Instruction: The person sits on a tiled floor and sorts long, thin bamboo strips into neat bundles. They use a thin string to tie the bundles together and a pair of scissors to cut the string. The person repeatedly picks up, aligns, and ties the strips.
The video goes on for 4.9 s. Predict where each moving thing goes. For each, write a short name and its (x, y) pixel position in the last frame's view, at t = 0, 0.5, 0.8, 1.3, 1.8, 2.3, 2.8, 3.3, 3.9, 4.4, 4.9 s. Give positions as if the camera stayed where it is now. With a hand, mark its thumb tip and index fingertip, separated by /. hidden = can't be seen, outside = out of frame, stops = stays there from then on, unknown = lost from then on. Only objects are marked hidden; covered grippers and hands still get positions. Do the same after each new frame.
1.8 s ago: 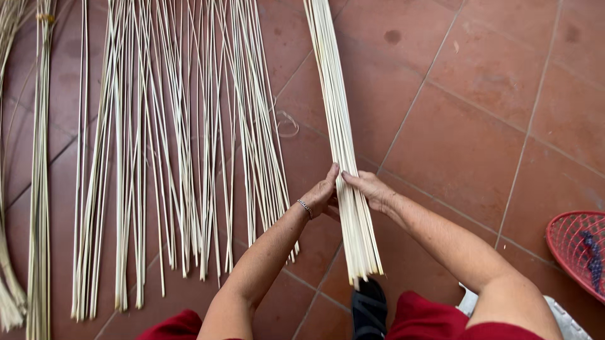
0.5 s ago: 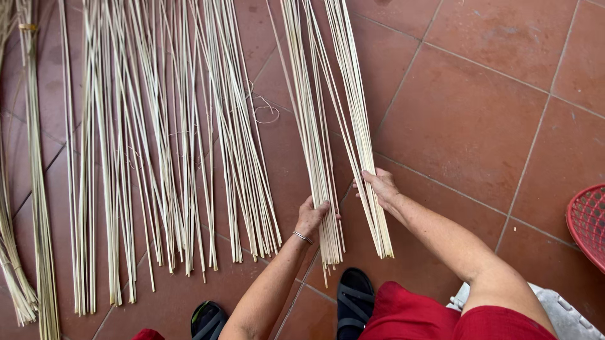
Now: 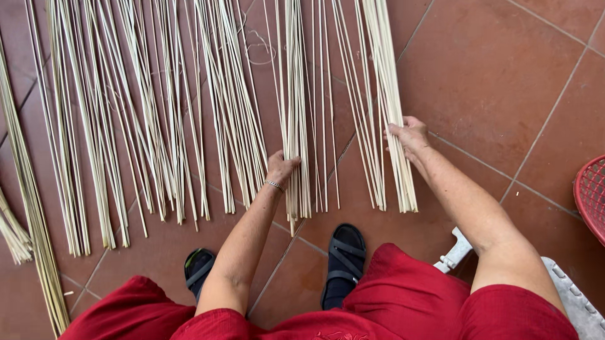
bunch of loose pale bamboo strips: (340, 66) (353, 48) (364, 47) (346, 51) (337, 43) (282, 11) stops
tied bundle of straight yellowish bamboo strips: (21, 161) (21, 161) (21, 161) (21, 161) (21, 161) (21, 161) (21, 161) (21, 161) outside outside outside
left hand: (299, 159)/(297, 157) (289, 157)/(288, 155) (293, 158)/(294, 157) (292, 160)/(284, 157) (268, 163)/(258, 147) (275, 154)/(269, 140) (272, 148)/(268, 144) (106, 223)/(103, 217) (131, 319)/(103, 322) (149, 295)/(128, 296) (142, 293)/(142, 292)
right hand: (391, 126)/(393, 121) (410, 124)/(410, 121) (413, 123)/(411, 120) (417, 123)/(416, 119) (397, 125)/(398, 106) (383, 118)/(380, 97) (298, 167)/(269, 149) (293, 169)/(267, 156) (300, 164)/(276, 152) (307, 186)/(294, 172) (285, 181)/(273, 167)

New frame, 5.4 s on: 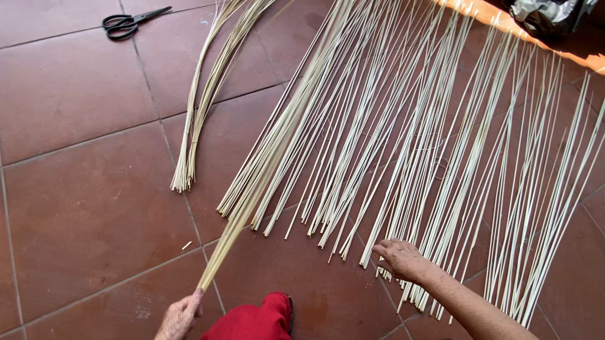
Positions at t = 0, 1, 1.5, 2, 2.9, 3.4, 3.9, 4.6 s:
tied bundle of straight yellowish bamboo strips: (285, 127) (457, 152) (589, 257) (502, 186) outside outside outside outside
left hand: (199, 291)/(199, 314) (307, 300)/(305, 302) (343, 301)/(343, 297) (338, 309)/(338, 300) (321, 318)/(317, 305) (315, 316)/(313, 304) (308, 314)/(306, 303) (290, 313)/(288, 303)
right hand: (377, 263)/(373, 248) (380, 216)/(376, 212) (399, 287)/(395, 272) (400, 284)/(390, 280) outside outside outside outside

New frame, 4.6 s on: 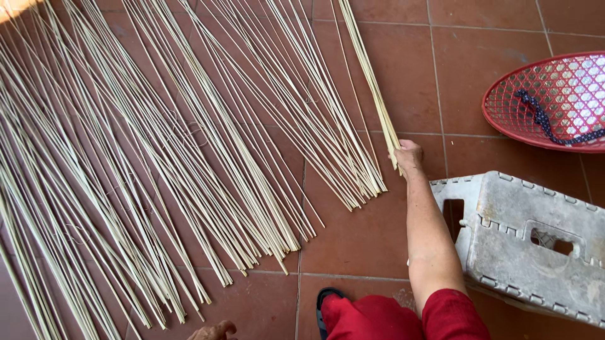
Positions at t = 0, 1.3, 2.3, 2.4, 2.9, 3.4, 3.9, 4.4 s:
tied bundle of straight yellowish bamboo strips: (365, 61) (315, 105) stops
left hand: (236, 337)/(232, 328) outside/(229, 335) outside outside outside outside (146, 339)/(144, 331) outside
right hand: (392, 149)/(392, 140) (329, 185)/(335, 163) (260, 195)/(249, 182) (250, 203)/(236, 187) (209, 239)/(190, 230) (186, 254)/(169, 243) (146, 283)/(131, 276) (165, 299)/(131, 275)

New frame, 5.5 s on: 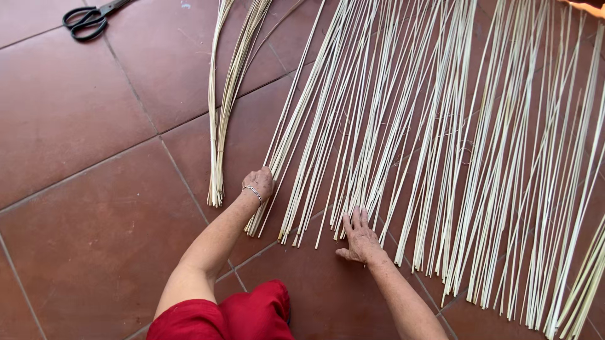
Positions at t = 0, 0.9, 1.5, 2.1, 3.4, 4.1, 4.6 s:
left hand: (273, 181)/(264, 178) (272, 182)/(266, 179) (271, 177)/(264, 178) (244, 200)/(237, 197) (239, 217)/(232, 215) (229, 217)/(223, 215) (224, 219)/(216, 217)
right hand: (338, 255)/(345, 214) (340, 258)/(347, 215) (339, 264)/(348, 219) (367, 224)/(369, 208) (417, 191)/(418, 194) (424, 195)/(420, 199) (408, 192)/(415, 193)

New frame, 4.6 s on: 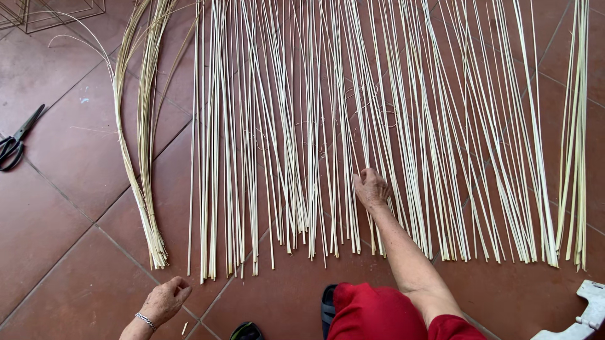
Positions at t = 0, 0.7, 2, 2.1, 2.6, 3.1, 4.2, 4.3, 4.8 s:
thin curled string: (386, 115) (386, 115) (386, 115) (386, 115) (396, 127) (394, 111) (401, 127) (411, 131) (403, 138)
left hand: (188, 289)/(182, 290) (182, 296)/(178, 297) (190, 299)/(185, 297) (195, 300)/(189, 296) (316, 245)/(313, 205) (332, 241)/(327, 207) (332, 240)/(328, 207) (331, 239)/(326, 206) (328, 243)/(323, 209)
right hand: (356, 181)/(364, 178) (357, 182)/(360, 178) (383, 149)/(394, 137) (387, 150)/(393, 144) (393, 133)/(391, 132) (393, 120)/(392, 120) (409, 138)/(409, 137) (427, 133)/(427, 132) (417, 141)/(418, 137)

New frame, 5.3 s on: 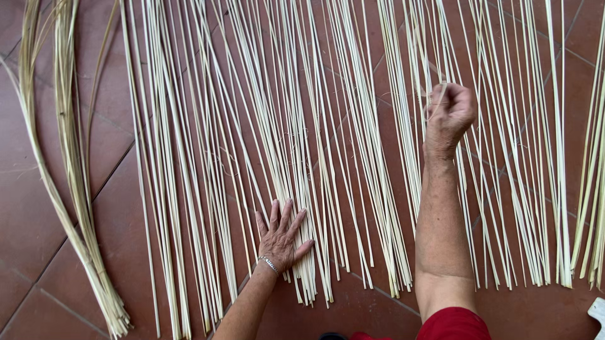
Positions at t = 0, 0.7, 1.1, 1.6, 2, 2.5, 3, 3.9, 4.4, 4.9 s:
thin curled string: (433, 83) (289, 214) (278, 220) (276, 224) (288, 223) (280, 238) (311, 257) (315, 263) (310, 265) (269, 217)
left hand: (313, 244)/(304, 210) (296, 215)/(287, 207) (266, 214)/(278, 229) (265, 216)/(269, 201) (279, 215)/(287, 222) (276, 232)/(282, 230) (301, 247)/(303, 222) (300, 257)/(304, 226) (301, 256)/(302, 230) (264, 211)/(273, 214)
right hand: (434, 87)/(433, 91) (286, 210)/(288, 211) (314, 154)/(312, 147) (311, 174)/(312, 177) (301, 191)/(305, 188) (316, 153)/(319, 155) (321, 126)/(319, 118) (297, 128)/(297, 127) (296, 131)/(296, 136) (269, 212)/(271, 202)

